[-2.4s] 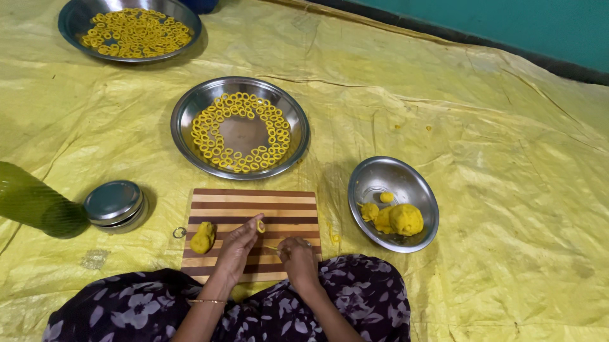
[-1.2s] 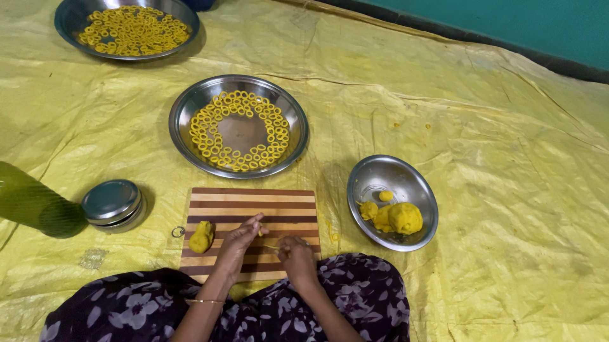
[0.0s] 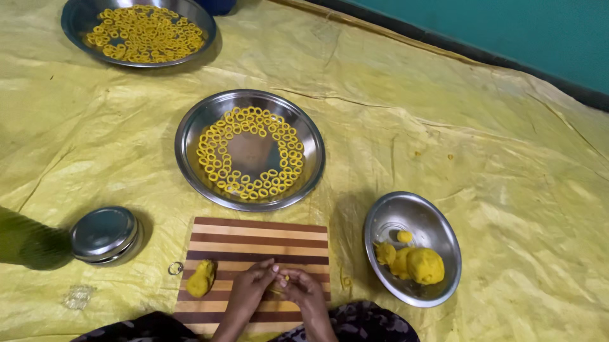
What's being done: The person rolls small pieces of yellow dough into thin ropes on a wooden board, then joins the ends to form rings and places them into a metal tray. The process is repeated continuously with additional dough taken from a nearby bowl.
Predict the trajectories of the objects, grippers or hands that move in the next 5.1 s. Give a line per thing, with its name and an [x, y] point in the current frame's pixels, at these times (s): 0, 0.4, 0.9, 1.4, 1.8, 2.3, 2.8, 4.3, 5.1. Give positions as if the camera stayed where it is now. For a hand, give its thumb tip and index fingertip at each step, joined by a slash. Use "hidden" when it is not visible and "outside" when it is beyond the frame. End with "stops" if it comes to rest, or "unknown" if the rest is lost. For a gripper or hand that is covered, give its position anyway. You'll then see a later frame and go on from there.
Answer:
small yellow dough ring: [285, 277] [286, 225] [286, 171] [278, 175] hidden hidden hidden hidden hidden
oblong lump of yellow dough: [201, 278] [201, 278] [201, 278] [201, 278] [201, 278] [213, 268] [265, 327] [262, 315] [259, 307]
left hand: [274, 269]/[278, 277] [260, 259]/[265, 259] [272, 265]/[274, 262] [273, 261]/[276, 262] [257, 253]/[254, 249] [228, 274]/[210, 258] [272, 304]/[281, 288] [274, 306]/[279, 292] [273, 298]/[274, 289]
right hand: [284, 280]/[283, 274] [288, 294]/[277, 290] [287, 177]/[282, 167] [286, 176]/[273, 169] [287, 175]/[278, 160] [296, 296]/[292, 287] [284, 322]/[280, 296] [276, 315]/[276, 295] [286, 305]/[278, 296]

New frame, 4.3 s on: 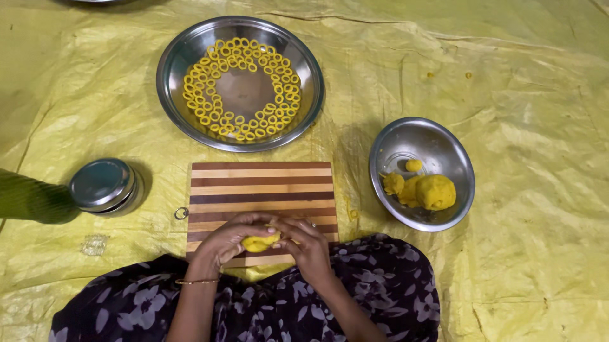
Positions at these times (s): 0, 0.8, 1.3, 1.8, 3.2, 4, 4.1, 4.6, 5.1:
oblong lump of yellow dough: [260, 240] [258, 234] [219, 208] [219, 211] hidden hidden hidden hidden hidden
left hand: [272, 232]/[278, 220] [273, 226]/[274, 218] [222, 201]/[217, 190] [224, 209]/[207, 195] [242, 217]/[222, 191] [242, 217]/[229, 190] stops
right hand: [275, 240]/[274, 223] [285, 231]/[277, 224] [299, 224]/[293, 216] [287, 234]/[286, 230] [288, 192]/[311, 171] [265, 210]/[280, 183] [282, 177]/[299, 154] [268, 192]/[284, 168] [261, 203]/[275, 176]

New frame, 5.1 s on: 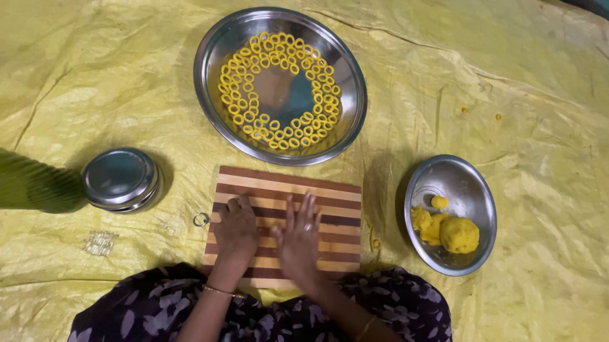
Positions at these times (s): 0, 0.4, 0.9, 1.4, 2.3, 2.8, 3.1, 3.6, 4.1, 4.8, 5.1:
left hand: [254, 234]/[241, 202] [251, 230]/[241, 198] [251, 228]/[244, 201] [255, 227]/[246, 199] [271, 212]/[252, 195] [270, 212]/[254, 195] [272, 210]/[256, 193] [271, 212]/[255, 197] [271, 210]/[255, 194] stops
right hand: [276, 221]/[296, 194] [309, 199]/[336, 181] [290, 221]/[318, 200] [284, 242]/[307, 217] [277, 235]/[299, 206] [296, 211]/[318, 189] [285, 277]/[309, 247] [298, 227]/[321, 201] [296, 234]/[318, 209] [286, 222]/[308, 196] [269, 281]/[294, 250]

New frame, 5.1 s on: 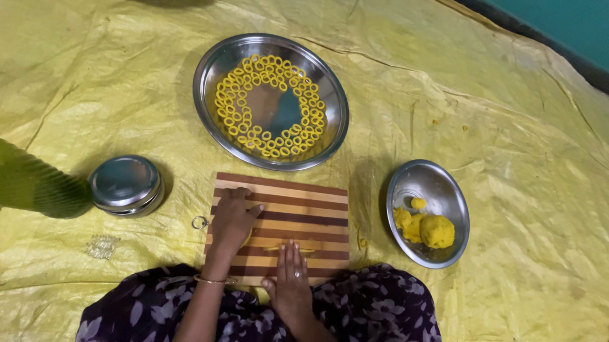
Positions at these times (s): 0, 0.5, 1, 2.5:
thin yellow dough rope: [288, 250] [285, 249] [282, 249] [282, 239]
right hand: [262, 278]/[285, 249] [289, 196]/[310, 181] [285, 228]/[305, 207] [280, 192]/[302, 171]

